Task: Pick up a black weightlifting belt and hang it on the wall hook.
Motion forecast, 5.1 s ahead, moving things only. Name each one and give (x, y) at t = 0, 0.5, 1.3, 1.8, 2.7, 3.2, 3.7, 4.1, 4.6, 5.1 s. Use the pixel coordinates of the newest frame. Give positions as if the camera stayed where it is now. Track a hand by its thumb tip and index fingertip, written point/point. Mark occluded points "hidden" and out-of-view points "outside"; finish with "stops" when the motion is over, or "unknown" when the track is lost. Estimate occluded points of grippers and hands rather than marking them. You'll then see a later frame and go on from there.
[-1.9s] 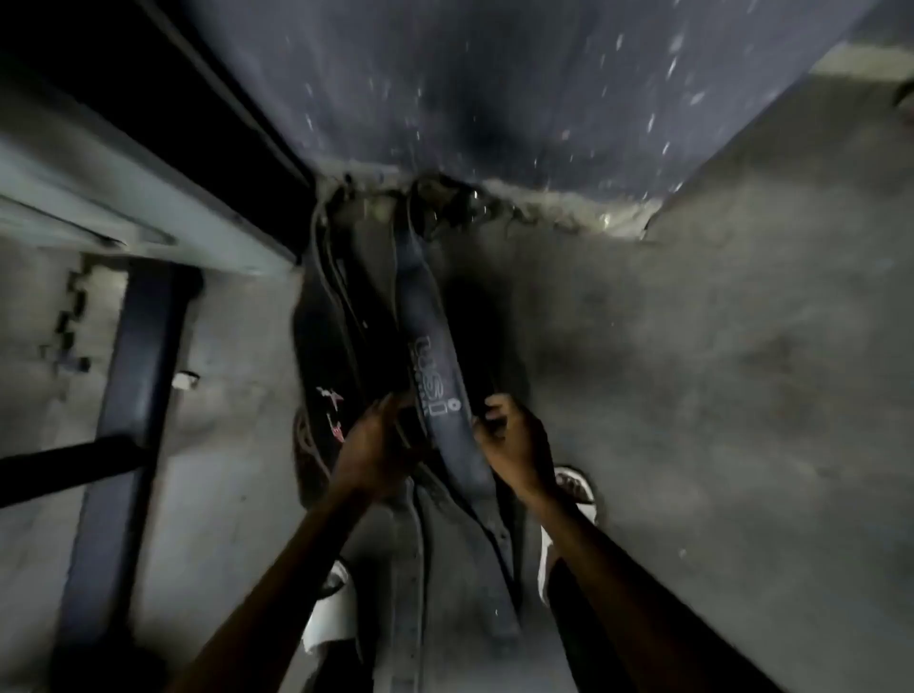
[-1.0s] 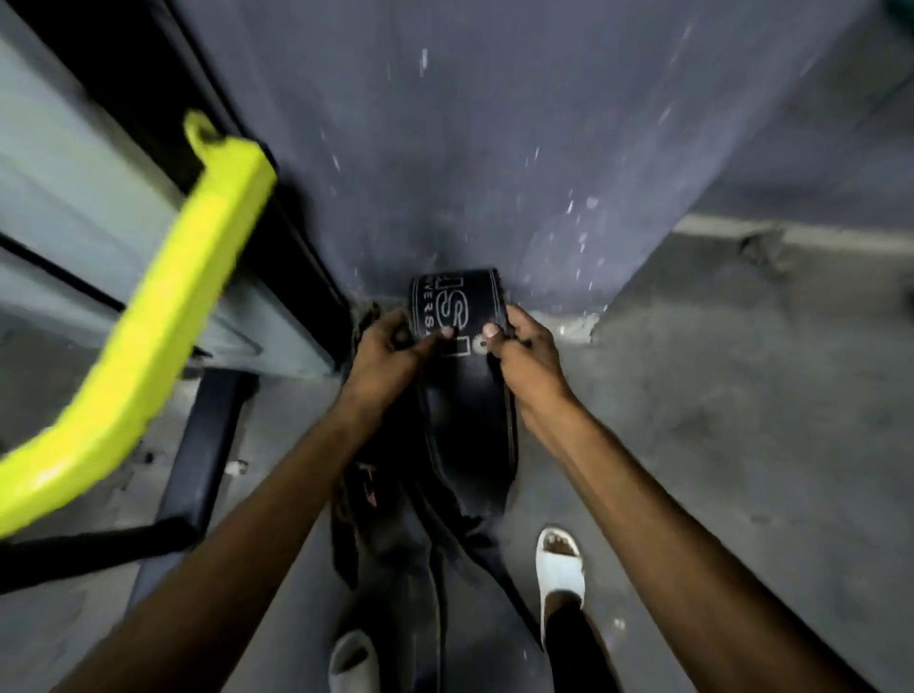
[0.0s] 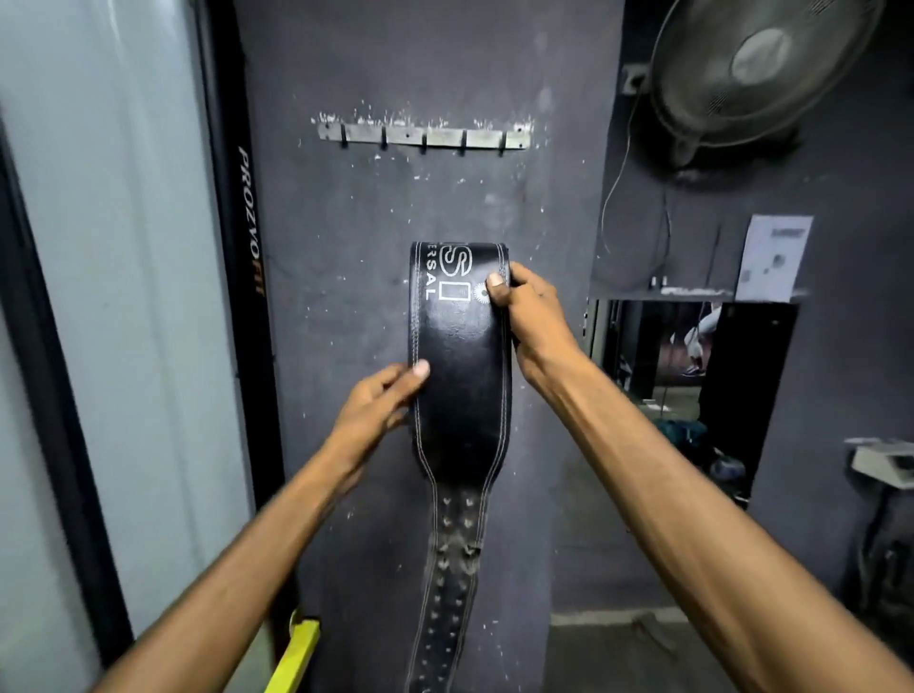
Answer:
black USI weightlifting belt: (460, 379) (484, 349) (459, 373) (464, 397) (475, 398) (467, 425) (475, 445) (466, 432) (468, 406) (482, 369)
left hand: (430, 373)/(440, 382) (490, 233)/(488, 234) (456, 224)/(455, 257) (476, 250)/(473, 242) (479, 213)/(484, 216) (504, 250)/(501, 227) (502, 297)/(497, 335) (448, 256)/(447, 273) (436, 304)/(443, 290) (462, 239)/(456, 220)
right hand: (488, 284)/(473, 270) (497, 410)/(496, 393) (493, 279)/(481, 264) (509, 223)/(496, 208) (503, 236)/(496, 214) (500, 398)/(495, 379) (508, 265)/(498, 268) (466, 269)/(457, 285) (473, 239)/(458, 255) (491, 247)/(501, 231)

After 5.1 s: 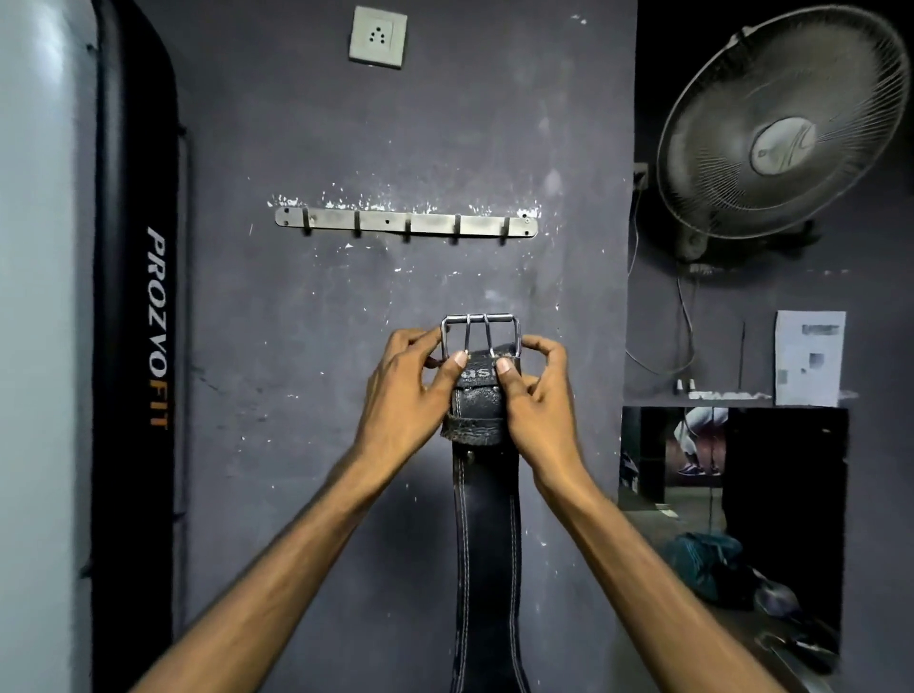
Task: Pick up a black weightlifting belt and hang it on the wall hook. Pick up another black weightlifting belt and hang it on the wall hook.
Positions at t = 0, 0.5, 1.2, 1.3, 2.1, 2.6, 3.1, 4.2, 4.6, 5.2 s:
black USI weightlifting belt: (487, 522) (515, 437) (475, 432) (472, 435) (511, 540) stops
left hand: (459, 350)/(449, 321) (509, 263)/(487, 235) (500, 259)/(484, 226) (498, 270)/(482, 234) (424, 460)/(419, 419) outside outside outside outside unknown
right hand: (505, 362)/(520, 337) (540, 262)/(549, 245) (518, 261)/(529, 236) (517, 267)/(531, 242) (467, 417)/(477, 402) outside outside outside outside outside

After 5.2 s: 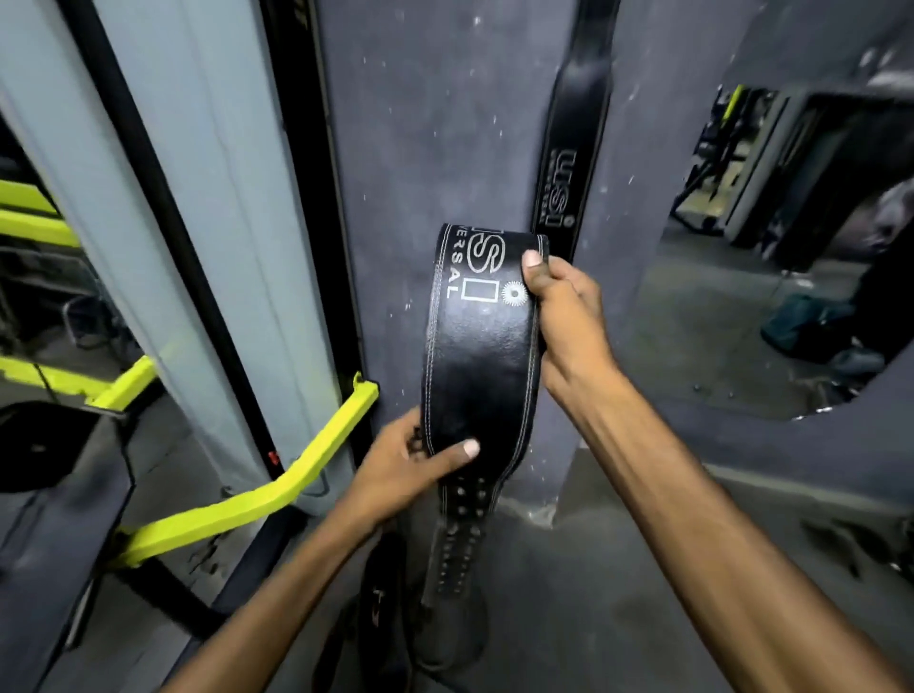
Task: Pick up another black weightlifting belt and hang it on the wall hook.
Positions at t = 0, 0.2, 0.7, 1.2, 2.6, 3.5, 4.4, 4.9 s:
wide black USI weightlifting belt: (481, 357) (507, 306) (570, 230) (593, 204) (658, 194) (573, 234) (485, 238) (495, 221)
left hand: (469, 448)/(466, 419) (493, 187)/(502, 217) outside outside (717, 334)/(700, 208) outside outside outside
right hand: (518, 262)/(506, 279) (565, 154)/(541, 183) (576, 383)/(591, 303) outside unknown

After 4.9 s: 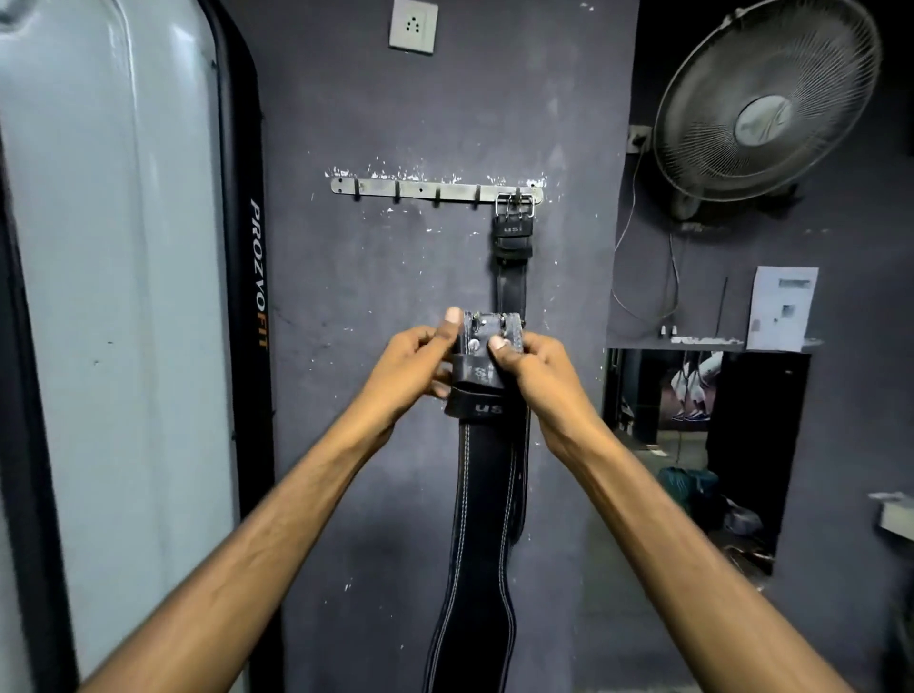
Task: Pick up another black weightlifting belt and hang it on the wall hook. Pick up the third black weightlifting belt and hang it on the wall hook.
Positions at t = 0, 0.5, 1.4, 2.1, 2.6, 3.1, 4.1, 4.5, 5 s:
wide black USI weightlifting belt: (481, 522) (482, 460) (450, 364) (457, 390) (467, 438) stops
left hand: (458, 315)/(467, 346) (480, 309)/(461, 292) (472, 205)/(460, 193) (467, 245)/(456, 227) (436, 348)/(433, 331) (390, 608)/(392, 587) outside outside outside
right hand: (494, 344)/(478, 343) (496, 322)/(503, 298) (488, 204)/(503, 195) (490, 236)/(497, 223) (465, 323)/(468, 303) (445, 561)/(441, 545) outside outside outside

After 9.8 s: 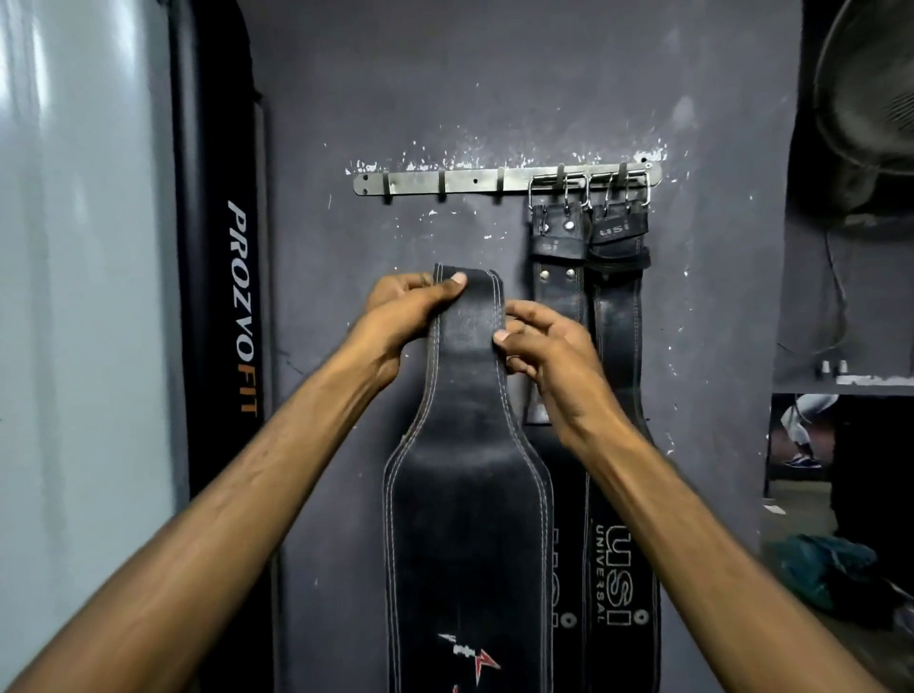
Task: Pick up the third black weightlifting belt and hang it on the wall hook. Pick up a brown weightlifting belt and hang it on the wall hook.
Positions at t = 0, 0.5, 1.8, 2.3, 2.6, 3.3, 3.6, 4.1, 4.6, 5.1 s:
black weightlifting belt with red logo: (468, 529) (511, 465) (480, 463) (482, 514) stops
left hand: (463, 280)/(456, 295) (498, 254)/(489, 268) (480, 301)/(469, 252) (439, 507)/(435, 457) outside/(412, 677) outside outside outside outside outside/(476, 692)
right hand: (492, 336)/(492, 313) (511, 265)/(526, 247) (498, 291)/(526, 226) (487, 473)/(495, 428) (484, 682)/(483, 635) outside outside outside outside outside

